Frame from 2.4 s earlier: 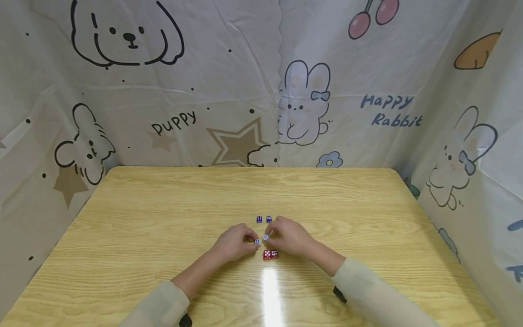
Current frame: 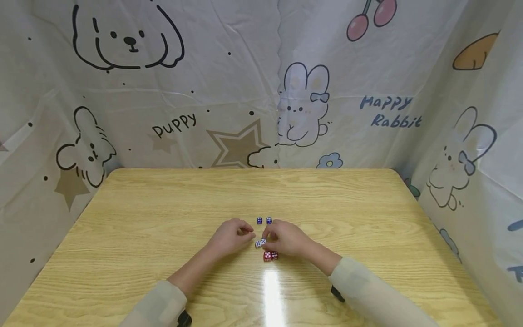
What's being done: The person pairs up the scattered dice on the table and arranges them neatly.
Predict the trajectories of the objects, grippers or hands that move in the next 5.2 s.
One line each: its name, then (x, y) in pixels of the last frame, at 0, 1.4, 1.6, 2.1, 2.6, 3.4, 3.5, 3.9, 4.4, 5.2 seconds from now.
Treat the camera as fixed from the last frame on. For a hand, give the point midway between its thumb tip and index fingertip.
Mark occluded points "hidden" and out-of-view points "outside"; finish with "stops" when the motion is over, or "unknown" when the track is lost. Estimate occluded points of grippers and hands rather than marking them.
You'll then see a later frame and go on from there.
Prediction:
blue die with white pips: (259, 221) (259, 221) (259, 220) (258, 220) (254, 217) (246, 213) stops
left hand: (254, 232) (258, 219) (259, 219) (260, 219) (255, 216) (248, 212) stops

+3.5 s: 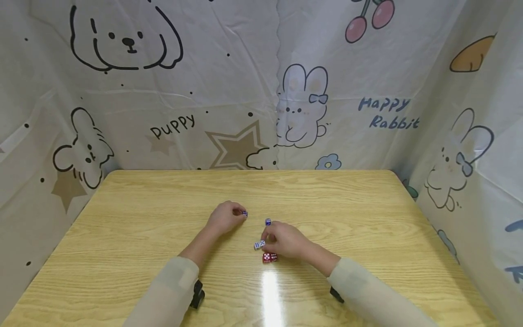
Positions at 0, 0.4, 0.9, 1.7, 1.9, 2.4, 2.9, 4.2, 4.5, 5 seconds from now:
blue die with white pips: (268, 222) (268, 222) (268, 222) (268, 222) (268, 222) (268, 222) (268, 221) (258, 216) (255, 215) (253, 215)
right hand: (263, 243) (263, 242) (263, 242) (267, 235) (271, 232) (272, 221) (269, 220) (259, 216) (256, 214) (253, 213)

